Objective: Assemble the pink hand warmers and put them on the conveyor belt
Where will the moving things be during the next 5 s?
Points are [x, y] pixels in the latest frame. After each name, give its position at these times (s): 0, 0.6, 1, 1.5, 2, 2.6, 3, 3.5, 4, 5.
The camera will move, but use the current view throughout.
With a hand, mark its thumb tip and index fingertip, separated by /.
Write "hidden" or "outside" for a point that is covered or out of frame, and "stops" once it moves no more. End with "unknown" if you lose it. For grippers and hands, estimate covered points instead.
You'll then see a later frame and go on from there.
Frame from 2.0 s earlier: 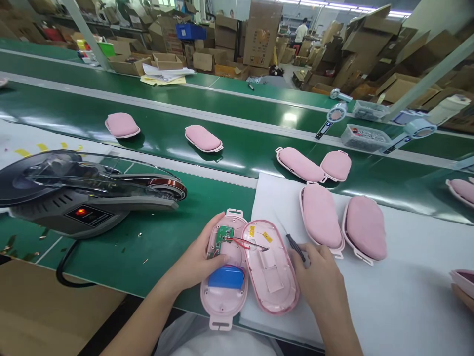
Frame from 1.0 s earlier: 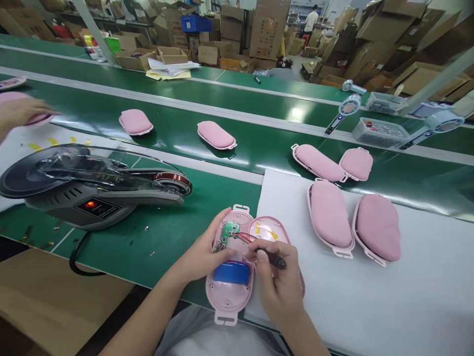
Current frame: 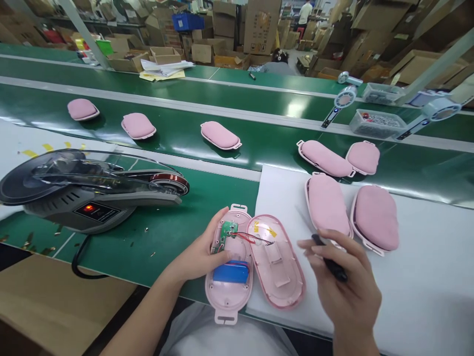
pink hand warmer shell with circuit board and battery: [230, 263] [232, 264] [227, 267] [227, 267] [224, 272] [222, 275] [217, 280] [223, 279] [244, 240] [251, 257]
pink padded hand warmer cover: [276, 262] [276, 262] [276, 262] [267, 252] [263, 272] [252, 274] [248, 274] [256, 246] [264, 219] [288, 249]
left hand: [234, 252]/[226, 209] [224, 244]/[227, 209] [225, 243]/[225, 211] [229, 244]/[224, 214] [227, 243]/[219, 215] [215, 246]/[217, 218] [215, 248]/[232, 252] [222, 248]/[242, 237] [244, 200]/[260, 194] [249, 223]/[265, 211]
right hand: [310, 260]/[311, 258] [255, 282]/[254, 268] [243, 251]/[237, 262] [248, 268]/[244, 257] [274, 275]/[279, 251] [259, 284]/[251, 266] [254, 290]/[249, 269] unknown

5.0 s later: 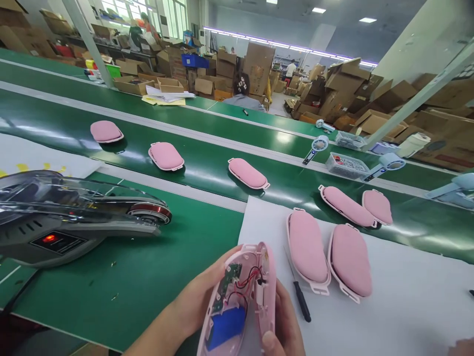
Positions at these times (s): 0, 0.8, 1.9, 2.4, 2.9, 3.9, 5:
pink hand warmer shell with circuit board and battery: [227, 309] [214, 332] [250, 335] [269, 337] outside [246, 315] [245, 304]
pink padded hand warmer cover: [266, 300] [242, 321] [273, 345] outside hidden [245, 330] [245, 317]
left hand: [228, 268]/[247, 251] [204, 296]/[234, 250] [261, 347]/[254, 277] [264, 332]/[275, 278] unknown
right hand: [268, 332]/[263, 277] outside/[236, 294] unknown

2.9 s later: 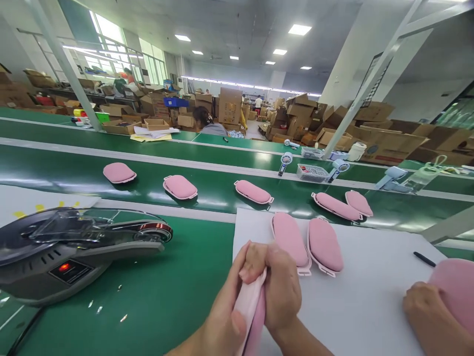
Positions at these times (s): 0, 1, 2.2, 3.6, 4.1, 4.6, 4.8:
pink hand warmer shell with circuit board and battery: [247, 307] [246, 296] [244, 287] [194, 265] [214, 295] [212, 306] [216, 307]
pink padded hand warmer cover: [258, 322] [243, 291] [242, 280] hidden [245, 285] [255, 281] [264, 283]
right hand: [268, 239]/[251, 286] [263, 311]/[255, 296] [270, 299]/[263, 291] unknown

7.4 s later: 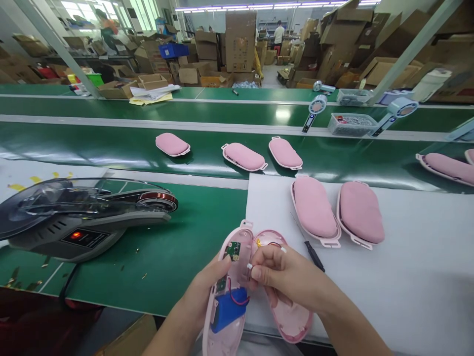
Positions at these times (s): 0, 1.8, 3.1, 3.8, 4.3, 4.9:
pink hand warmer shell with circuit board and battery: [230, 295] hidden hidden hidden [238, 282] [229, 275]
black-handled screwdriver: [313, 255] [313, 255] [313, 255] [313, 255] [327, 267] [354, 291]
right hand: [247, 273]/[256, 277] [279, 272]/[264, 257] [249, 257]/[247, 274] [261, 267]/[263, 281] [289, 248]/[289, 260] [354, 290]/[364, 287]

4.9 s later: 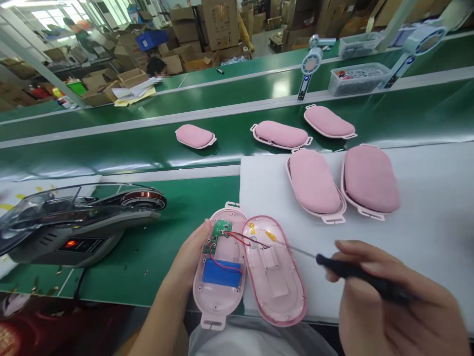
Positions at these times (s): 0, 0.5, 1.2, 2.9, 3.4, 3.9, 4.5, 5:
pink hand warmer shell with circuit board and battery: [222, 265] [222, 265] [219, 266] [226, 274] [222, 279] [222, 284] [223, 287] [223, 293]
pink padded hand warmer cover: [273, 270] [273, 270] [273, 270] hidden [257, 269] [252, 268] stops
black-handled screwdriver: [352, 272] [263, 263] [255, 267] [317, 237] stops
left hand: [217, 221]/[228, 219] [216, 219]/[228, 221] [211, 218]/[226, 222] [208, 239]/[208, 220] [221, 251]/[208, 219] [218, 257]/[210, 223] [220, 260]/[211, 224] [216, 261]/[209, 226]
right hand: [348, 273]/[361, 269] [252, 264]/[251, 254] [241, 265]/[235, 264] unknown

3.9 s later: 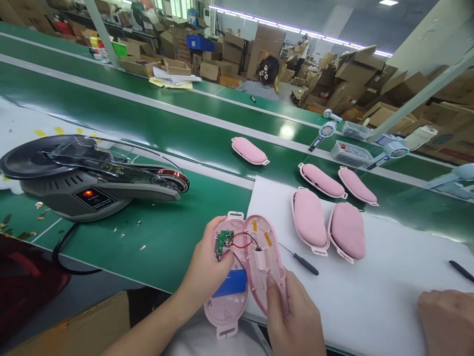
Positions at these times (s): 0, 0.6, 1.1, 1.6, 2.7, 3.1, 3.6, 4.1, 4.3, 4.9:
pink hand warmer shell with circuit board and battery: [228, 275] [229, 278] [229, 282] [224, 286] [225, 297] [222, 298] [242, 276] [261, 255] [276, 290] [259, 242]
pink padded hand warmer cover: [265, 265] [263, 266] [260, 269] hidden [245, 289] [246, 290] [262, 278] [280, 265] [304, 301] [262, 252]
left hand: [230, 250]/[227, 219] [231, 253]/[228, 221] [228, 253]/[226, 222] [225, 248]/[238, 254] [223, 265]/[233, 229] [241, 274]/[235, 233] [263, 291]/[265, 253] [280, 271]/[275, 215] [283, 285]/[281, 231] [241, 257]/[254, 249]

